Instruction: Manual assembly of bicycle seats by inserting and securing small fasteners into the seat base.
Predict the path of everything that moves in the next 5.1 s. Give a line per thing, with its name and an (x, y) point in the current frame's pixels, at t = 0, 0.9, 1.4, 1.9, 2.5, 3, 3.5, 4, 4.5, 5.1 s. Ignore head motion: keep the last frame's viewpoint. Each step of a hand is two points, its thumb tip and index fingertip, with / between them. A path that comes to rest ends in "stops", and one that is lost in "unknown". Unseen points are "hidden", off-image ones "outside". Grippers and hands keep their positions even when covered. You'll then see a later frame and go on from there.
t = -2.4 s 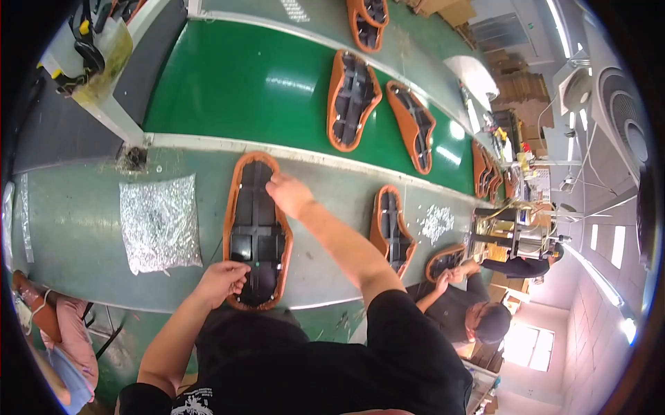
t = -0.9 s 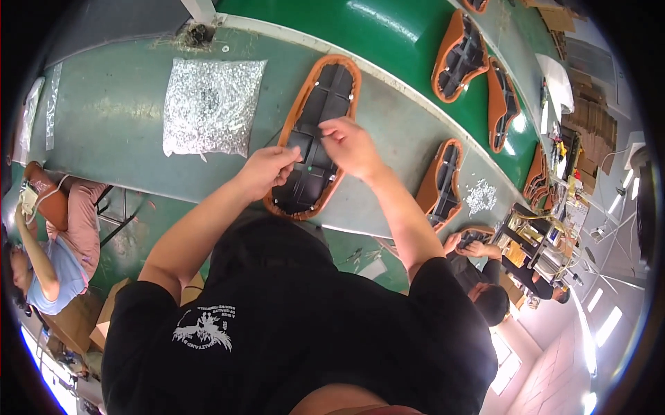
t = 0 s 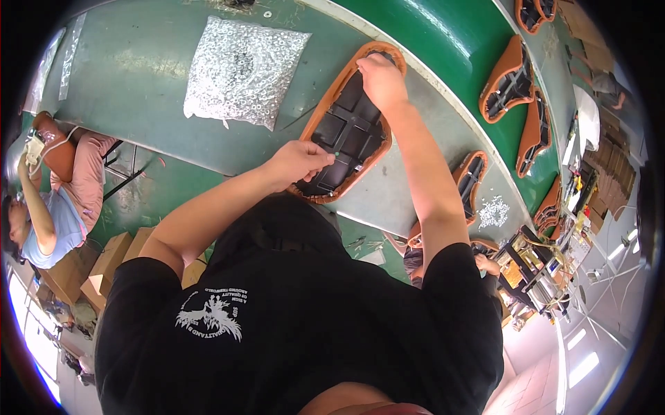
orange seat with black base: (350, 122) (349, 125) (351, 132) (342, 144) (341, 147) (341, 143) (341, 144) (340, 148) (340, 147) (340, 157)
left hand: (332, 159)/(325, 166) (321, 159)/(326, 161) (322, 181)/(320, 192) (303, 206)/(309, 203) (303, 198)/(304, 198) (290, 190)/(295, 183) (302, 191)/(301, 195) (303, 192)/(299, 198) (308, 198)/(306, 202) (299, 202)/(306, 201)
right hand: (362, 69)/(358, 64) (374, 85)/(376, 84) (325, 192)/(329, 184) (337, 196)/(338, 191) (336, 202)/(334, 197) (333, 193)/(337, 193) (336, 191)/(345, 197) (342, 207)/(339, 200) (305, 210)/(309, 203) (336, 198)/(336, 194)

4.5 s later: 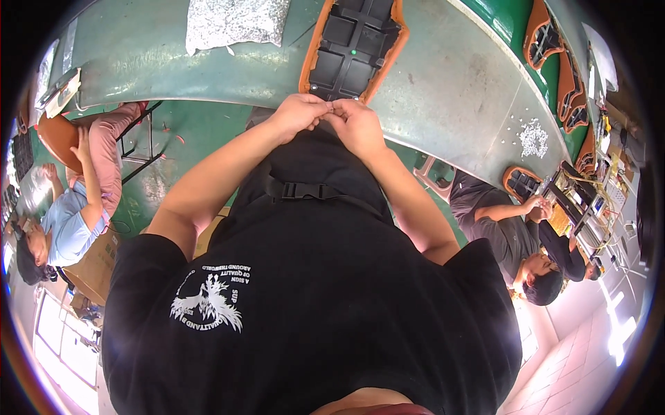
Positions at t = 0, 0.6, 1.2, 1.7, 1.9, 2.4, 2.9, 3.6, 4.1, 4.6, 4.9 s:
orange seat with black base: (353, 46) (355, 47) (352, 37) (351, 45) (353, 36) (353, 36) (376, 25) (360, 21) (345, 25) (355, 27) (362, 35)
handful of small silver fasteners: hidden hidden hidden (302, 118) (304, 120) (307, 112) (277, 118) (277, 119) (274, 117) (260, 104) (263, 103)
left hand: (329, 105)/(328, 111) (320, 114)/(328, 114) (326, 108)/(331, 112) (317, 101)/(316, 104) (319, 103)/(320, 107) (309, 92)/(316, 97) (282, 99)/(291, 109) (282, 97)/(291, 106) (275, 99)/(285, 105) (270, 85)/(277, 92) (270, 85)/(281, 94)
right hand: (327, 117)/(331, 109) (361, 105)/(360, 101) (358, 101)/(363, 102) (368, 116)/(366, 108) (351, 119)/(350, 111) (319, 103)/(321, 101) (309, 98)/(311, 95) (306, 94)/(317, 92) (316, 101)/(318, 92) (316, 89)/(324, 87) (321, 95)/(328, 90)

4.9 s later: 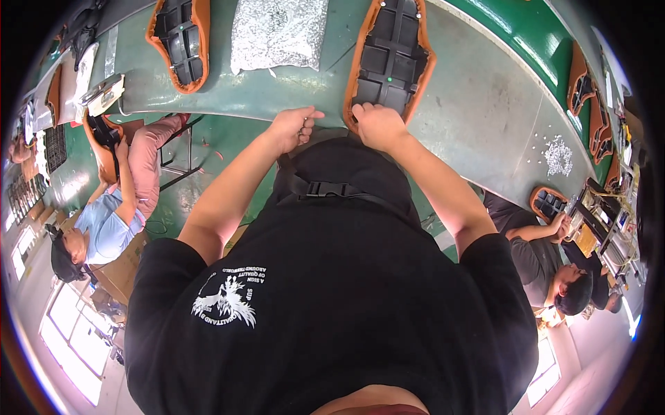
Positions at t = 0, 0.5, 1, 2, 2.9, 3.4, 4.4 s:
orange seat with black base: (391, 64) (391, 56) outside outside stops
orange seat with black base: (180, 39) (180, 39) (179, 21) (198, 37) (361, 53) (359, 57) (377, 41)
orange seat with black base: outside outside outside outside (429, 75) stops
handful of small silver fasteners: (304, 126) (253, 75) hidden hidden hidden hidden (350, 107)
left hand: (311, 109)/(320, 118) (255, 67)/(263, 58) (199, 30)/(198, 48) (213, 35)/(209, 53) (371, 107)/(362, 109) (326, 76)/(319, 76) (351, 84)/(361, 88)
right hand: (357, 119)/(363, 115) (406, 95)/(409, 88) outside (494, 16)/(497, 16) (383, 76)/(415, 45) (389, 86)/(396, 59) (354, 103)/(351, 100)

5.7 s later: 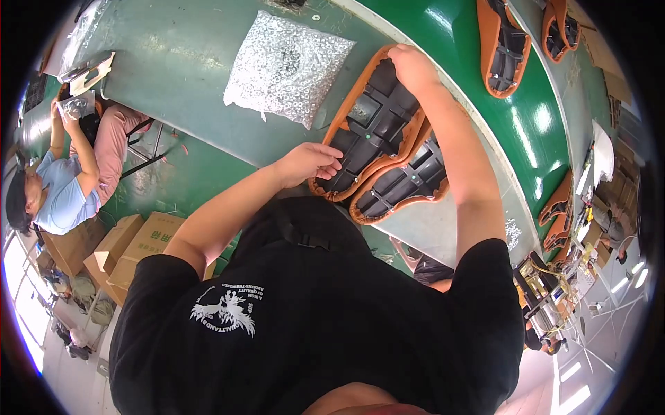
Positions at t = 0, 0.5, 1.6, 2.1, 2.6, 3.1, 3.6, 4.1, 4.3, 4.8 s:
orange seat with black base: (369, 122) (368, 124) (368, 118) (367, 118) (365, 110) (365, 110) (365, 110) (364, 124) (368, 125) (366, 136)
handful of small silver fasteners: hidden hidden hidden (336, 164) (338, 176) (327, 200) (319, 202) hidden hidden hidden
left hand: (331, 160)/(338, 159) (336, 151)/(337, 155) (347, 163)/(352, 162) (346, 154)/(354, 152) (344, 154)/(355, 163) (334, 185)/(343, 193) (328, 192)/(334, 191) (317, 185)/(319, 189) stops
right hand: (396, 61)/(394, 59) (402, 72)/(403, 69) (424, 86)/(422, 81) (423, 87)/(427, 88) (348, 172)/(352, 165) (335, 208)/(336, 203) (348, 199)/(350, 193) (356, 187)/(356, 182) (357, 183)/(360, 180) (357, 190)/(361, 188)

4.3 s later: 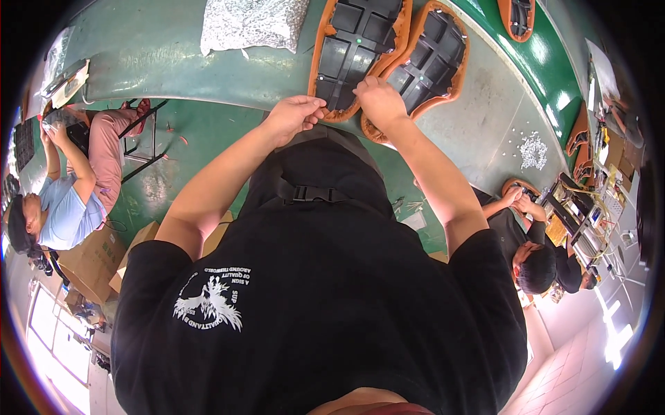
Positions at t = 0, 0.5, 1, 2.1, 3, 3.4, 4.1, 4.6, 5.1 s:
orange seat with black base: (359, 50) (357, 51) (357, 44) (362, 29) (362, 29) (365, 29) (362, 32) (361, 34) outside
left hand: (316, 103)/(322, 106) (317, 102)/(321, 104) (323, 104)/(319, 110) (299, 84)/(301, 89) (294, 70)/(295, 75) (309, 52)/(306, 59) (317, 49)/(306, 52) (332, 44)/(304, 52) outside
right hand: (361, 95)/(364, 93) (363, 102)/(367, 100) (325, 109)/(325, 107) (320, 89)/(322, 89) (314, 87)/(318, 84) (311, 78)/(325, 80) (324, 99)/(317, 85) (349, 113)/(349, 123) outside

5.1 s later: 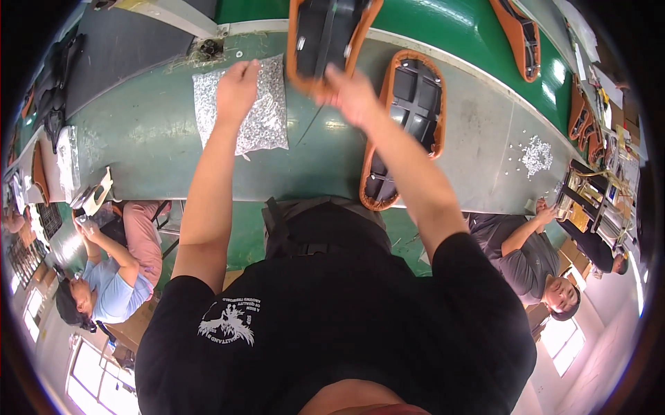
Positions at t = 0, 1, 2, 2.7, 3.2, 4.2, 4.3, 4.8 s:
orange seat with black base: (329, 39) hidden hidden (349, 2) stops
orange seat with black base: (407, 124) (384, 126) (352, 104) stops
handful of small silver fasteners: hidden (243, 102) (289, 148) (322, 126) hidden hidden hidden (324, 168)
left hand: (257, 66)/(252, 73) (245, 104)/(244, 94) (292, 129)/(300, 133) (323, 107)/(333, 108) (329, 122)/(329, 144) (326, 127)/(325, 129) (327, 128)/(327, 131) (326, 152)/(339, 159)
right hand: (332, 67)/(326, 67) (404, 127)/(403, 128) (328, 160)/(329, 146) (331, 119)/(327, 113) (340, 40)/(339, 35) (343, 42)/(344, 40) (351, 49)/(350, 46) (345, 102)/(343, 97)

